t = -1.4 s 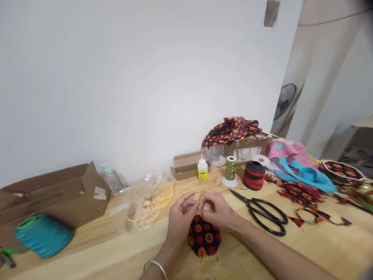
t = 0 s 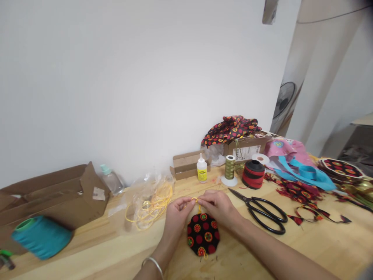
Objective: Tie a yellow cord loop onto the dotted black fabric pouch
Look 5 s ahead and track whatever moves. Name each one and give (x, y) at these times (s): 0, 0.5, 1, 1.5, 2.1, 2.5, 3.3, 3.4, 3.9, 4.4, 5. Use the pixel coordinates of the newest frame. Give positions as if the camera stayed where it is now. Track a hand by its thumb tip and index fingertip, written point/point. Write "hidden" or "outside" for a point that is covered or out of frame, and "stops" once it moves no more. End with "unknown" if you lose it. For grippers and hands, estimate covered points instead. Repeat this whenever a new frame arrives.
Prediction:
dotted black fabric pouch: (203, 235) (203, 235) (202, 234) (202, 234) (204, 236) (204, 238) (208, 237) (208, 237) (204, 239) (201, 238) (212, 224)
left hand: (196, 201)/(196, 200) (199, 202)/(198, 201) (198, 201)/(198, 201) (200, 203)/(199, 203) (203, 203)/(200, 207) (197, 200)/(200, 201) (201, 203)/(202, 205) (201, 202)/(202, 203) (202, 204)/(205, 203) (191, 196)/(193, 199) (194, 198)/(196, 202)
right hand: (199, 200)/(199, 210) (200, 197)/(198, 207) (202, 196)/(196, 201) (204, 189)/(202, 195) (206, 187)/(207, 195) (206, 187)/(204, 192) (205, 189)/(204, 195) (205, 189)/(204, 194) (207, 187)/(208, 195) (193, 214)/(191, 210) (202, 194)/(196, 187)

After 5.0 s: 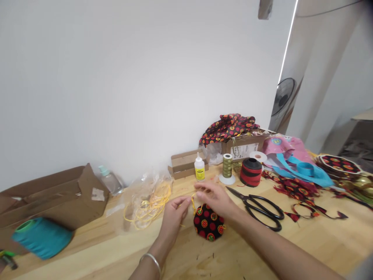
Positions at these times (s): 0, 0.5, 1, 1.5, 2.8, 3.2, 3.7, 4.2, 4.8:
right hand: (199, 193)/(193, 186) (197, 198)/(191, 199) (198, 196)/(201, 209) (199, 194)/(201, 205) (200, 196)/(201, 206) (200, 193)/(205, 205) (199, 194)/(202, 203) (202, 197)/(198, 198) (195, 203)/(189, 201)

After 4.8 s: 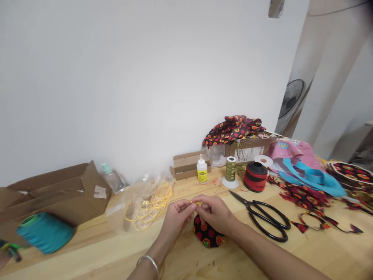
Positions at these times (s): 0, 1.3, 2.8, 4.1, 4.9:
left hand: (198, 204)/(196, 211) (194, 202)/(193, 201) (193, 201)/(191, 196) (197, 205)/(197, 203) (196, 204)/(197, 204)
right hand: (196, 207)/(190, 204) (198, 206)/(189, 203) (201, 196)/(203, 198) (206, 186)/(207, 188) (196, 204)/(192, 195)

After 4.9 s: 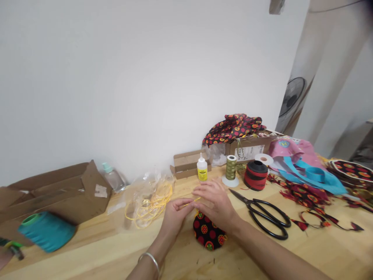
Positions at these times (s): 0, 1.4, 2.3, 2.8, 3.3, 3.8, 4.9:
right hand: (197, 202)/(193, 194) (200, 197)/(199, 201) (199, 197)/(198, 200) (199, 197)/(198, 203) (199, 198)/(198, 202) (198, 199)/(197, 204) (203, 191)/(205, 199)

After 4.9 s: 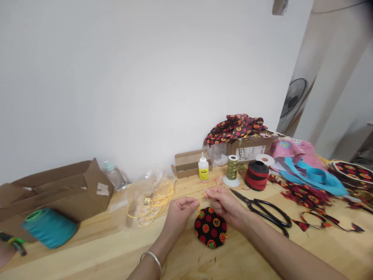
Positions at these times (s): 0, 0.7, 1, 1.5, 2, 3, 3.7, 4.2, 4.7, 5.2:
left hand: (200, 202)/(199, 202) (197, 201)/(198, 201) (196, 200)/(200, 204) (201, 201)/(205, 201) (199, 201)/(201, 209) (197, 201)/(193, 190) (197, 201)/(196, 194) (196, 201)/(194, 194) (201, 202)/(201, 198) (199, 201)/(199, 201)
right hand: (205, 190)/(207, 198) (200, 200)/(198, 205) (195, 207)/(192, 201) (199, 205)/(193, 200) (200, 203)/(192, 199) (199, 200)/(195, 200) (206, 200)/(206, 201) (199, 199)/(194, 202) (200, 198)/(195, 198) (205, 189)/(201, 194)

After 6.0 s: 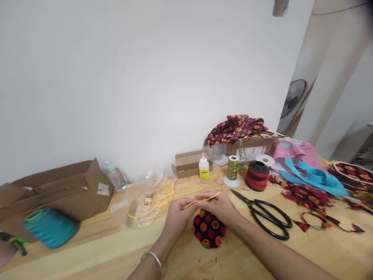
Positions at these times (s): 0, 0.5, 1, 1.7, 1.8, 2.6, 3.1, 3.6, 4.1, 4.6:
dotted black fabric pouch: (209, 229) (209, 229) (209, 230) (209, 230) (209, 229) (209, 231) (210, 230) (209, 216) (208, 220) (208, 222)
yellow cord loop: (200, 201) (199, 202) (198, 201) (200, 199) (200, 199) (200, 201) (201, 200) (192, 195) (199, 204) (201, 202)
left hand: (200, 204)/(201, 201) (198, 199)/(201, 204) (197, 199)/(200, 204) (199, 202)/(199, 202) (199, 202)/(199, 201) (200, 202)/(201, 204) (201, 204)/(201, 202) (189, 195)/(190, 195) (201, 203)/(203, 202) (201, 204)/(203, 203)
right hand: (197, 202)/(195, 198) (200, 199)/(198, 204) (200, 195)/(199, 201) (200, 197)/(202, 202) (200, 196)/(202, 202) (200, 197)/(202, 203) (202, 192)/(201, 196) (202, 216)/(196, 189) (200, 196)/(197, 200) (201, 195)/(201, 203)

